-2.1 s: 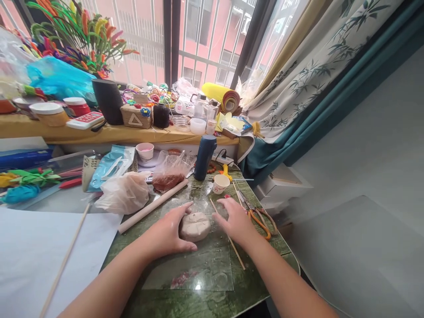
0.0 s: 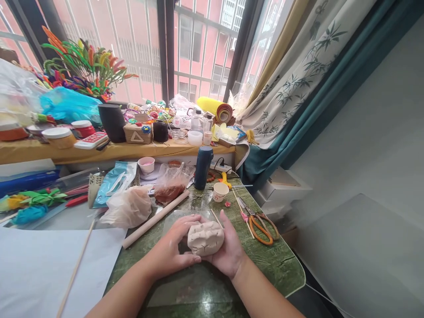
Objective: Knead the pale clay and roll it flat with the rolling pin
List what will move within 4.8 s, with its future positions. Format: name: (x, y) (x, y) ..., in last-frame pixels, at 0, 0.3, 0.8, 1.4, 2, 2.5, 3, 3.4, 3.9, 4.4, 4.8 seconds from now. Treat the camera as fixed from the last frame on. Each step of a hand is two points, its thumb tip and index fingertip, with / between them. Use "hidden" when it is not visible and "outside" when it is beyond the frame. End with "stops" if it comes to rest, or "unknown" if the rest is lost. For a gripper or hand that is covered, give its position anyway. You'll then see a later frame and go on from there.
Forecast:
lump of pale clay: (205, 238) (207, 250) (200, 244) (192, 236) (177, 228) (199, 234) (201, 234) (200, 235) (199, 235) (199, 239) (201, 242)
left hand: (203, 264)/(204, 228) (200, 277)/(207, 234) (211, 254)/(192, 217) (198, 238)/(192, 217) (184, 222)/(177, 215) (188, 222)/(197, 214) (194, 232)/(197, 215) (201, 233)/(201, 220) (199, 234)/(200, 218) (201, 240)/(199, 218) (202, 247)/(204, 227)
right hand: (222, 209)/(196, 218) (212, 223)/(197, 234) (217, 228)/(202, 224) (205, 224)/(192, 221) (191, 206)/(180, 220) (211, 217)/(205, 213) (207, 226)/(200, 219) (202, 225)/(199, 223) (205, 226)/(199, 221) (206, 229)/(198, 225) (207, 237)/(200, 229)

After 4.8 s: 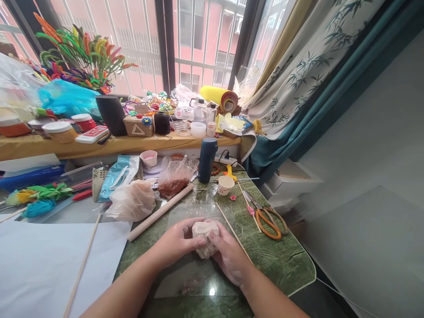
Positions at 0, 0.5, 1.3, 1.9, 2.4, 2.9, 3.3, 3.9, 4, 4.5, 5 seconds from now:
lump of pale clay: (205, 238) (209, 239) (206, 226) (208, 230) (207, 229) (207, 229) (199, 230) (193, 225) (193, 226) (196, 235) (201, 243)
left hand: (207, 243)/(209, 221) (211, 245)/(212, 223) (202, 225)/(206, 212) (209, 235)/(210, 221) (207, 231)/(209, 219) (204, 235)/(203, 210) (197, 250)/(200, 212) (193, 227)/(195, 208) (195, 225)/(197, 210) (194, 241)/(197, 212) (200, 238)/(201, 228)
right hand: (211, 233)/(205, 223) (209, 235)/(208, 224) (220, 218)/(209, 212) (204, 238)/(208, 217) (205, 236)/(208, 216) (219, 217)/(210, 210) (204, 264)/(203, 215) (192, 238)/(199, 216) (193, 237)/(199, 217) (209, 238)/(205, 213) (206, 241)/(202, 225)

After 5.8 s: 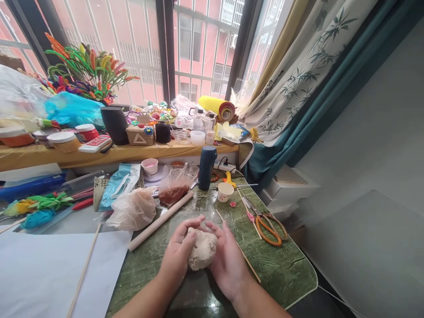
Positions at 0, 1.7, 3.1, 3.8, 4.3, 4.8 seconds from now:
lump of pale clay: (201, 249) (198, 246) (198, 256) (213, 239) (201, 243) (206, 243)
left hand: (197, 232)/(202, 226) (198, 232)/(200, 231) (199, 230)/(198, 251) (191, 223)/(198, 224) (184, 221)/(193, 225) (186, 222)/(196, 224)
right hand: (221, 223)/(203, 224) (209, 224)/(201, 225) unknown

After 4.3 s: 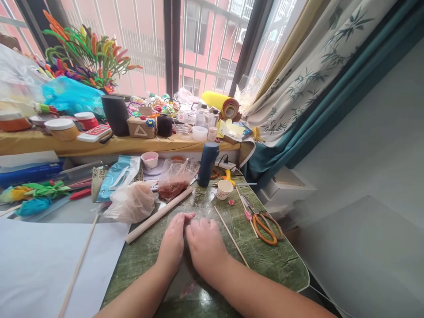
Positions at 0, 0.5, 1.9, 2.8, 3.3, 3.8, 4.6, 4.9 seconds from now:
lump of pale clay: (199, 237) (205, 236) (207, 247) (195, 238) (200, 239) (204, 230) (203, 234) (204, 234)
left hand: (184, 214)/(192, 218) (186, 215)/(195, 218) (213, 265)/(219, 236) (191, 213)/(193, 215) (196, 221)/(199, 229) (189, 218)/(193, 216) (194, 220)/(197, 221) (193, 217)/(195, 224)
right hand: (192, 239)/(188, 234) (200, 223)/(199, 221) (214, 236)/(213, 220) (189, 249)/(188, 233) (205, 225)/(200, 224) (207, 214)/(206, 215) (201, 233)/(207, 215) (195, 246)/(206, 218)

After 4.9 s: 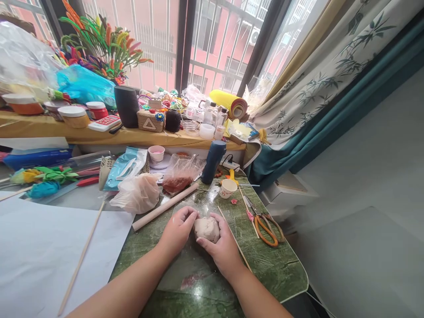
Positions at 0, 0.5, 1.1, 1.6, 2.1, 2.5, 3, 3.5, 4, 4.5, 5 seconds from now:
lump of pale clay: (207, 230) (204, 231) (204, 234) (208, 232) (218, 225) (202, 250) (204, 250) (197, 233) (193, 240) (190, 232) (201, 232)
left hand: (197, 212)/(198, 219) (190, 206)/(192, 211) (206, 221)/(211, 220) (195, 208)/(202, 214) (187, 204)/(192, 211) (191, 208)/(194, 214) (191, 208)/(195, 215) (184, 204)/(191, 211) (184, 203)/(191, 210) (183, 203)/(190, 209) (196, 211)/(199, 218)
right hand: (198, 240)/(210, 215) (199, 231)/(196, 230) (195, 254)/(213, 222) (210, 248)/(208, 215) (224, 223)/(221, 206) (210, 219)/(205, 222) (201, 249)/(203, 233) (190, 232)/(189, 231) (188, 251)/(192, 223) (189, 243)/(186, 220) (192, 244)/(199, 219)

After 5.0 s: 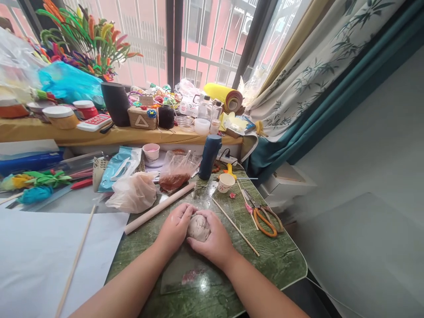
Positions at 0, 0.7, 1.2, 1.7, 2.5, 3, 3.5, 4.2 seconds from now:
lump of pale clay: (199, 228) (218, 214) (202, 222) (211, 214) (206, 226) (216, 212) (204, 225) (205, 230)
left hand: (193, 208)/(197, 215) (193, 207)/(199, 211) (195, 209)/(198, 211) (191, 206)/(195, 208) (206, 243)/(205, 209) (199, 217)/(197, 199) (191, 207)/(194, 208) (198, 213)/(201, 216)
right hand: (190, 241)/(196, 216) (224, 203)/(219, 201) (194, 236)/(198, 209) (201, 226)/(213, 203) (214, 214)/(208, 210) (208, 217)/(211, 203) (197, 231)/(199, 213) (198, 251)/(198, 215)

